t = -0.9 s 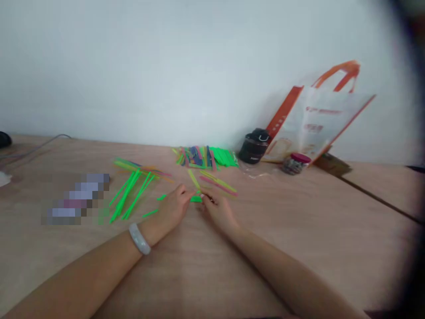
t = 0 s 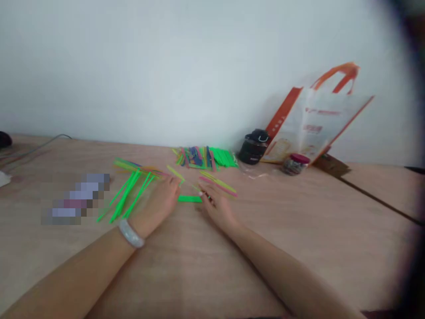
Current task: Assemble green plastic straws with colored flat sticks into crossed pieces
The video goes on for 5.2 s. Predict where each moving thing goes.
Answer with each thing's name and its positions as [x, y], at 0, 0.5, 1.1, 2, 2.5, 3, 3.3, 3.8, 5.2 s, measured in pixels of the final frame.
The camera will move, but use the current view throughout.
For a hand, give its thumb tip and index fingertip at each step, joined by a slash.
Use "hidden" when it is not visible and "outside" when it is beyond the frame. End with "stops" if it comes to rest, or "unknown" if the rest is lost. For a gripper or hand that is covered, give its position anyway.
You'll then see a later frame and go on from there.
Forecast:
green plastic straw: [157, 197] [133, 189] [137, 195] [137, 195] [137, 195] [137, 195] [137, 195] [137, 195] hidden
yellow flat stick: [184, 181] [150, 168] [150, 169] [150, 169] [150, 169] [150, 169] [150, 169] [150, 169] hidden
green plastic straw: hidden hidden hidden [183, 203] [179, 200] [178, 200] [177, 201] [173, 206] [135, 187]
yellow flat stick: hidden hidden hidden [219, 185] [207, 189] [204, 190] [204, 190] [200, 191] [148, 167]
left hand: [177, 186]/[180, 186] [149, 174]/[147, 173] [192, 203]/[193, 200] [194, 203]/[194, 202] [193, 197]/[199, 193] [192, 196]/[199, 192] [191, 196]/[197, 193] [190, 196]/[197, 192] [148, 170]/[146, 170]
right hand: [203, 194]/[196, 186] [219, 183]/[214, 179] [217, 190]/[215, 192] [217, 186]/[211, 184] [206, 189]/[204, 196] [205, 190]/[200, 194] [205, 190]/[199, 194] [203, 195]/[195, 190] [215, 183]/[210, 179]

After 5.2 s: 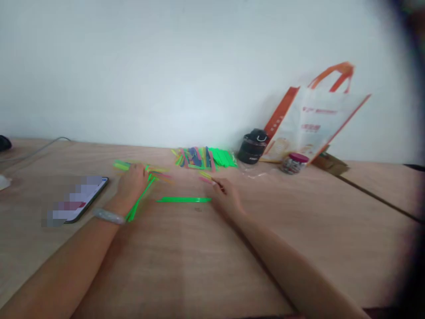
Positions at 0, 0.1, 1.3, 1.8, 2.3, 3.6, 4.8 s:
green plastic straw: hidden hidden [178, 212] [176, 206] [173, 204] [155, 194] [139, 195]
pink flat stick: hidden hidden [217, 186] [207, 187] [200, 190] [183, 173] [149, 168]
left hand: [147, 171]/[145, 171] [146, 172]/[142, 172] [196, 209]/[195, 208] [196, 200]/[201, 195] [192, 199]/[199, 192] [179, 184]/[182, 180] [189, 199]/[191, 192]
right hand: [214, 183]/[209, 179] [218, 182]/[213, 179] [220, 186]/[219, 188] [211, 189]/[206, 188] [204, 193]/[196, 193] [204, 191]/[199, 185] [221, 186]/[218, 185]

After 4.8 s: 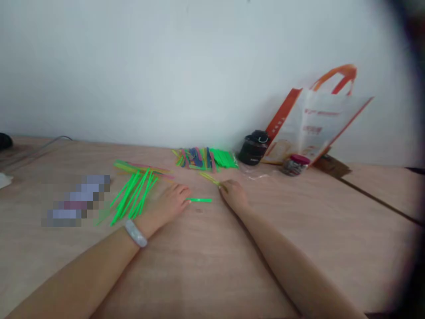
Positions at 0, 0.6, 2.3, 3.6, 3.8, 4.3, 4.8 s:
green plastic straw: [186, 200] [187, 201] [181, 200] [169, 207] [169, 207] [168, 207] [166, 205]
yellow flat stick: [218, 183] [218, 185] hidden [197, 192] stops
left hand: [190, 200]/[192, 193] [195, 208]/[194, 206] [191, 197]/[197, 193] [190, 195]/[195, 196] [190, 195]/[195, 195] [191, 196]/[194, 196] [191, 197]/[193, 200]

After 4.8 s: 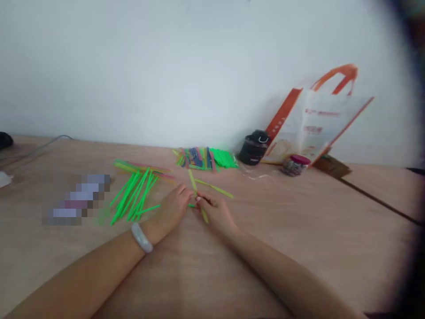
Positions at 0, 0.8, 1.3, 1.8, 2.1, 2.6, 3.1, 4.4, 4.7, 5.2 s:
green plastic straw: [166, 205] [139, 190] [137, 189] [140, 194] [140, 194] [140, 194] [140, 194] [140, 194] [140, 194] hidden
yellow flat stick: [197, 195] [153, 167] [150, 167] [152, 168] [152, 168] [152, 168] [152, 168] [152, 168] [152, 168] hidden
green plastic straw: [189, 206] [189, 206] [189, 206] [189, 206] [189, 205] [177, 202] [176, 202] [172, 206] [169, 201] [136, 188]
yellow flat stick: [214, 187] [214, 187] [215, 186] [213, 183] [211, 185] [205, 189] [203, 190] [201, 190] [196, 182] [149, 163]
left hand: [191, 196]/[192, 200] [152, 169]/[147, 171] [155, 170]/[148, 172] [201, 206]/[202, 201] [204, 209]/[203, 211] [195, 195]/[201, 190] [193, 195]/[200, 191] [192, 196]/[199, 193] [186, 193]/[194, 186] [147, 172]/[148, 165]
right hand: [198, 199]/[190, 199] [216, 186]/[213, 181] [217, 188]/[215, 188] [218, 187]/[212, 184] [215, 189]/[207, 184] [207, 190]/[205, 195] [204, 191]/[201, 194] [204, 195]/[196, 193] [206, 190]/[201, 184] [205, 193]/[200, 190]

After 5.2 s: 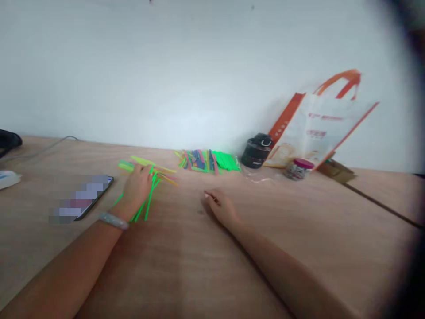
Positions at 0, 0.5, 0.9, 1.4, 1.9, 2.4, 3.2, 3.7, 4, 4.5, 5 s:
green plastic straw: [140, 190] [141, 191] [142, 193] [142, 193] [142, 193] [142, 193] [142, 193] [141, 193] [140, 192] [171, 215] [171, 216]
yellow flat stick: [153, 165] [156, 169] [156, 169] [156, 169] [156, 169] [156, 169] [156, 169] [157, 169] [156, 168] [197, 199] [199, 200]
left hand: [151, 174]/[152, 167] [154, 176]/[154, 170] [177, 191]/[180, 186] [189, 218]/[193, 212] [189, 218]/[192, 212] [189, 218]/[192, 212] [180, 203]/[183, 198] [152, 180]/[150, 180] [151, 178]/[150, 179] [188, 208]/[189, 208] [194, 208]/[195, 207]
right hand: [208, 195]/[203, 193] [207, 198]/[202, 196] [201, 206]/[195, 204] [196, 217]/[190, 214] [196, 216]/[189, 214] [196, 216]/[189, 214] [195, 216]/[190, 214] [195, 216]/[191, 214] [195, 214]/[191, 214] [199, 201]/[194, 203] [197, 201]/[196, 206]

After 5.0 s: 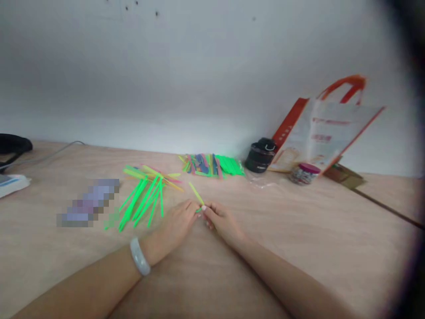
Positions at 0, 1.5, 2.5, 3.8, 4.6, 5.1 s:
green plastic straw: hidden hidden [157, 198] [177, 205] [180, 205] [180, 204]
yellow flat stick: [161, 175] [161, 175] [180, 180] [222, 189] stops
green plastic straw: [176, 222] [178, 205] stops
yellow flat stick: [204, 206] [223, 190] stops
left hand: [199, 214]/[200, 213] [193, 202]/[198, 201] [173, 187]/[172, 186] [189, 203]/[197, 199] [193, 200]/[196, 201] [173, 184]/[172, 181]
right hand: [202, 207]/[201, 212] [221, 191]/[219, 192] [213, 194]/[208, 192] [227, 186]/[224, 187] [223, 192]/[221, 192] [222, 191]/[221, 188]

